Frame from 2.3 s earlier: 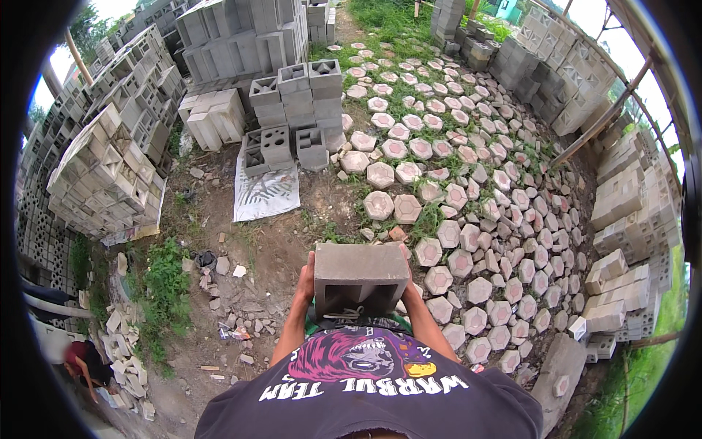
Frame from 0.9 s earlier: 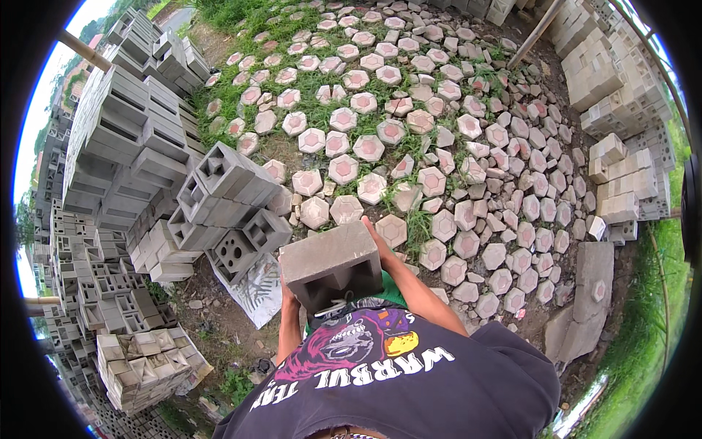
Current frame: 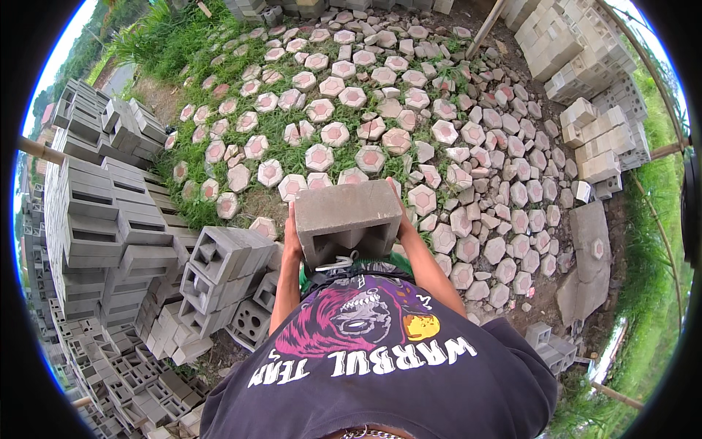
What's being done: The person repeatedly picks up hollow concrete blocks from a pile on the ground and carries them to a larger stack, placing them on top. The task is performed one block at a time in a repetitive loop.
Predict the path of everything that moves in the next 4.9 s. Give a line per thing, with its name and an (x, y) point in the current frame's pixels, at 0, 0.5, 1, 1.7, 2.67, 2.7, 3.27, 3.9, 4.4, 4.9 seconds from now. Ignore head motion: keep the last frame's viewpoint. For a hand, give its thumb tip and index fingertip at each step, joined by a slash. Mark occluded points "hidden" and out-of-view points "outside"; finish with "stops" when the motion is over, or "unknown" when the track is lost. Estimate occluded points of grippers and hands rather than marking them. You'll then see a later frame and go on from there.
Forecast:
gray-brown hollow concrete block: (348, 222) (327, 170) (336, 100) (356, 53) (329, 11) (329, 10) outside outside outside outside
left hand: (288, 208)/(310, 210) (273, 145)/(294, 150) (295, 82)/(313, 91) (324, 27)/(334, 41) outside/(316, 4) outside/(316, 3) outside outside outside outside
right hand: (390, 181)/(366, 190) (369, 132)/(349, 139) (375, 67)/(357, 77) (389, 36)/(373, 39) (357, 1)/(346, 4) outside/(347, 2) outside unknown

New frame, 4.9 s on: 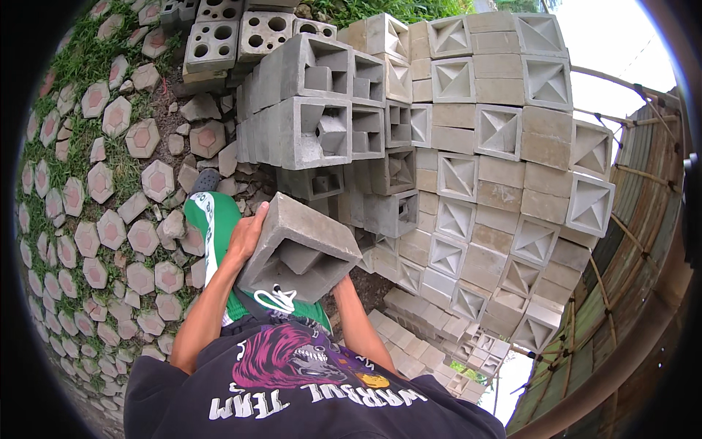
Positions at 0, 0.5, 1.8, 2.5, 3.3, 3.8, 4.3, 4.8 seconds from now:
gray-brown hollow concrete block: (298, 252) (333, 266) (315, 192) (328, 180) stops
left hand: (265, 206)/(266, 228) (305, 232)/(304, 251) (290, 181)/(293, 182) (292, 168)/(299, 167) (291, 162)/(302, 161) (300, 194)/(295, 198) (263, 255)/(264, 260) (236, 255)/(238, 257)

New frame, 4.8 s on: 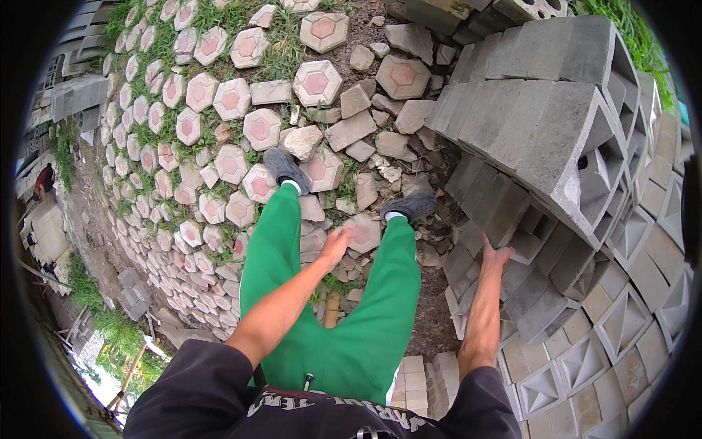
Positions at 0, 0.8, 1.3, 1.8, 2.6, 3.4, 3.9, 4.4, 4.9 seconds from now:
left hand: (352, 227)/(352, 229) (275, 206)/(275, 211) (157, 228)/(169, 239) (109, 207)/(117, 207) (53, 155)/(60, 147) (46, 192)/(48, 190) (55, 201)/(56, 201) (46, 188)/(48, 186) (48, 185)/(50, 184)
right hand: (515, 247)/(505, 234) (285, 213)/(291, 209) (162, 185)/(169, 180) (107, 165)/(116, 144) (63, 151)/(72, 137) (53, 186)/(56, 178) (55, 200)/(58, 194) (48, 185)/(51, 180) (52, 182)/(53, 177)

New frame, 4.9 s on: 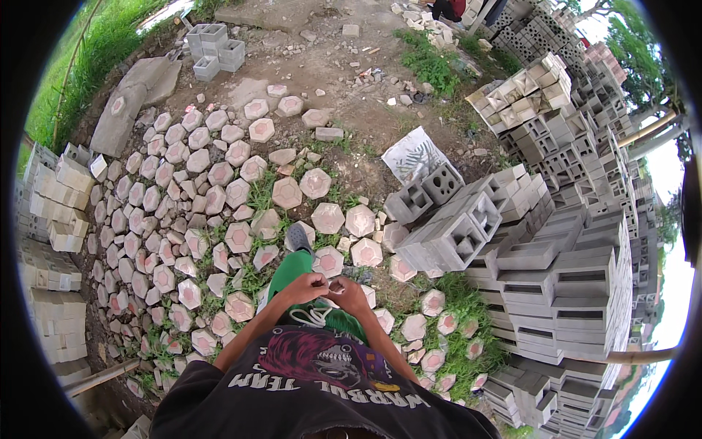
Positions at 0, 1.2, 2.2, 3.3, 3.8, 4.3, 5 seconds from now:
left hand: (327, 290)/(325, 290) (295, 101)/(295, 102) (285, 51)/(284, 54) (224, 35)/(224, 39) (222, 24)/(220, 26) (225, 12)/(218, 17) (212, 28)/(214, 31)
right hand: (324, 294)/(335, 287) (295, 106)/(299, 104) (284, 56)/(288, 57) (225, 39)/(227, 41) (235, 25)/(237, 25) (235, 18)/(241, 18) (235, 16)/(238, 18)

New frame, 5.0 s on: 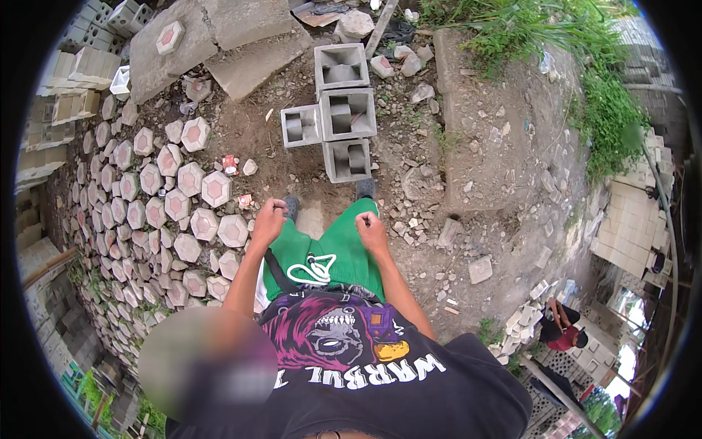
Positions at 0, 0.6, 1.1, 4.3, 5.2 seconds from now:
light gray hollow concrete block: (348, 160) (348, 160) (351, 173) (373, 364) (362, 414)
left hand: (281, 207)/(283, 207) (343, 180)/(325, 177) (334, 174)/(325, 169) (416, 363)/(395, 364) (383, 422)/(369, 414)
right hand: (357, 216)/(359, 220) (375, 164)/(379, 165) (361, 153)/(362, 146) (360, 391)/(368, 373) (331, 425)/(344, 420)

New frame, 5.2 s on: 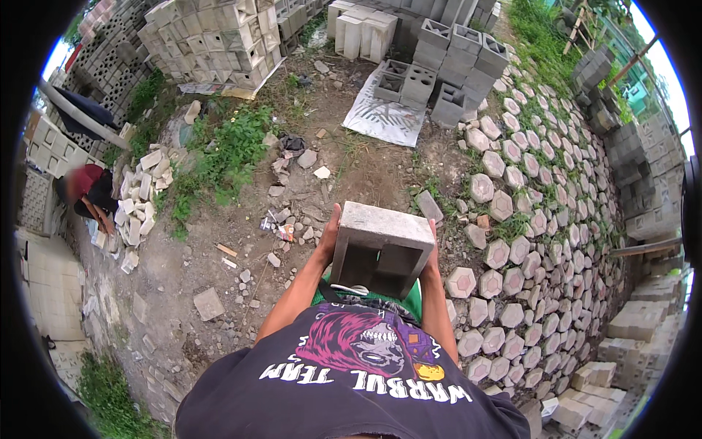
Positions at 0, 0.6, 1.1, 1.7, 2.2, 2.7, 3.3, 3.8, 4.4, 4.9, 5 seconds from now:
light gray hollow concrete block: (381, 250) (396, 161) (443, 128) (497, 104) (522, 103) (566, 114) (583, 114) (579, 102) (590, 104) (600, 115) (601, 116)
right hand: (435, 221)/(409, 221) (441, 141)/(420, 148) (487, 126)/(468, 124) (534, 121)/(518, 114) (554, 123)/(541, 117) (595, 132)/(582, 124) (604, 132)/(594, 126) (599, 118)/(590, 113) (608, 116)/(599, 113) (618, 128)/(610, 125) (619, 129)/(611, 126)

